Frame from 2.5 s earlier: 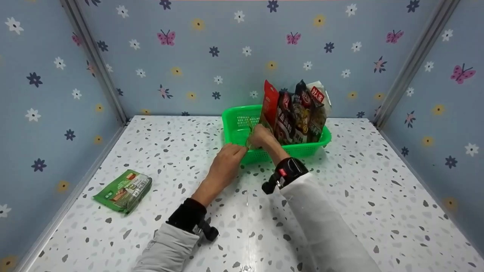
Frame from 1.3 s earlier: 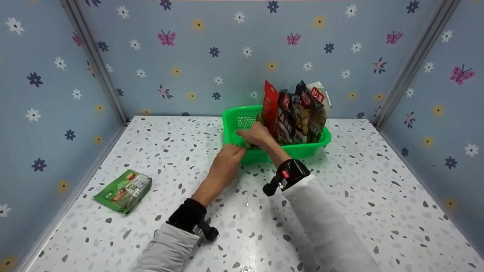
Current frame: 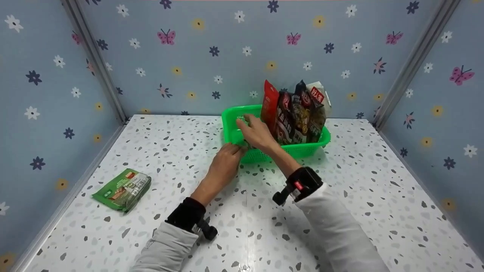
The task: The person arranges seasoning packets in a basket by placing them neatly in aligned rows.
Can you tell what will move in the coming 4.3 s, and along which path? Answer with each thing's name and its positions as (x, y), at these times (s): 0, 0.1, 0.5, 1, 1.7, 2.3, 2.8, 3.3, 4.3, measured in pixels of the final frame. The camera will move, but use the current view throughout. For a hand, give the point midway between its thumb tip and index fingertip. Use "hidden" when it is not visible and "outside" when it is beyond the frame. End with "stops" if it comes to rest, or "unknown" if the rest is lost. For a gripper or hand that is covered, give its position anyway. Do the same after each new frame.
green and orange seasoning packet: (123, 190) (123, 190) (123, 190) (123, 190) (123, 190) (123, 190) (130, 191) (132, 188) (164, 175)
left hand: (239, 148) (239, 148) (239, 148) (238, 148) (220, 143) (157, 144) (130, 165) (123, 168) (150, 157)
right hand: (235, 115) (238, 117) (259, 138) (261, 146) stops

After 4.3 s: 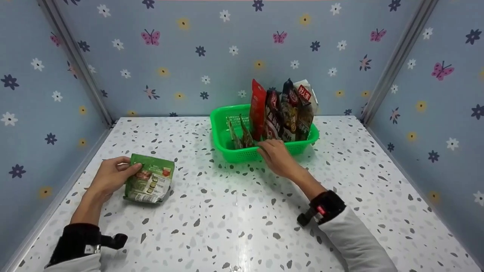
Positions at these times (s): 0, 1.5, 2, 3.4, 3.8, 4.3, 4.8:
green and orange seasoning packet: (150, 179) (256, 148) (262, 141) (236, 130) (244, 131) (250, 137) (251, 136)
left hand: (137, 161) (236, 132) (251, 147) (224, 128) (225, 130) (233, 135) (235, 137)
right hand: (251, 145) (258, 134) (267, 129) (251, 128) (239, 133) (245, 131) (247, 131)

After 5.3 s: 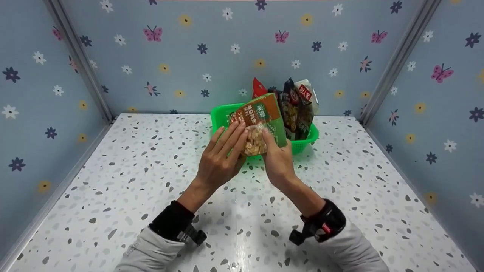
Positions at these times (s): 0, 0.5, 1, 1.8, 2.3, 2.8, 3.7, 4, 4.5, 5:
green and orange seasoning packet: (258, 125) (275, 115) (274, 115) (268, 118) (258, 126) (237, 128) (236, 137) (236, 138) stops
left hand: (239, 136) (224, 141) (223, 145) (232, 152) (250, 162) (251, 162) (250, 164) (243, 163) (238, 161) (238, 161)
right hand: (258, 122) (277, 113) (279, 114) (272, 116) (253, 124) (233, 127) (236, 141) (239, 144) stops

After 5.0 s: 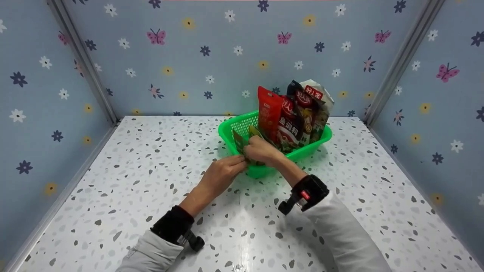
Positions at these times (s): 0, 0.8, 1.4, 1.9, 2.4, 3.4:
right hand: (245, 147) (247, 150) (242, 149) (240, 146) (258, 135) unknown

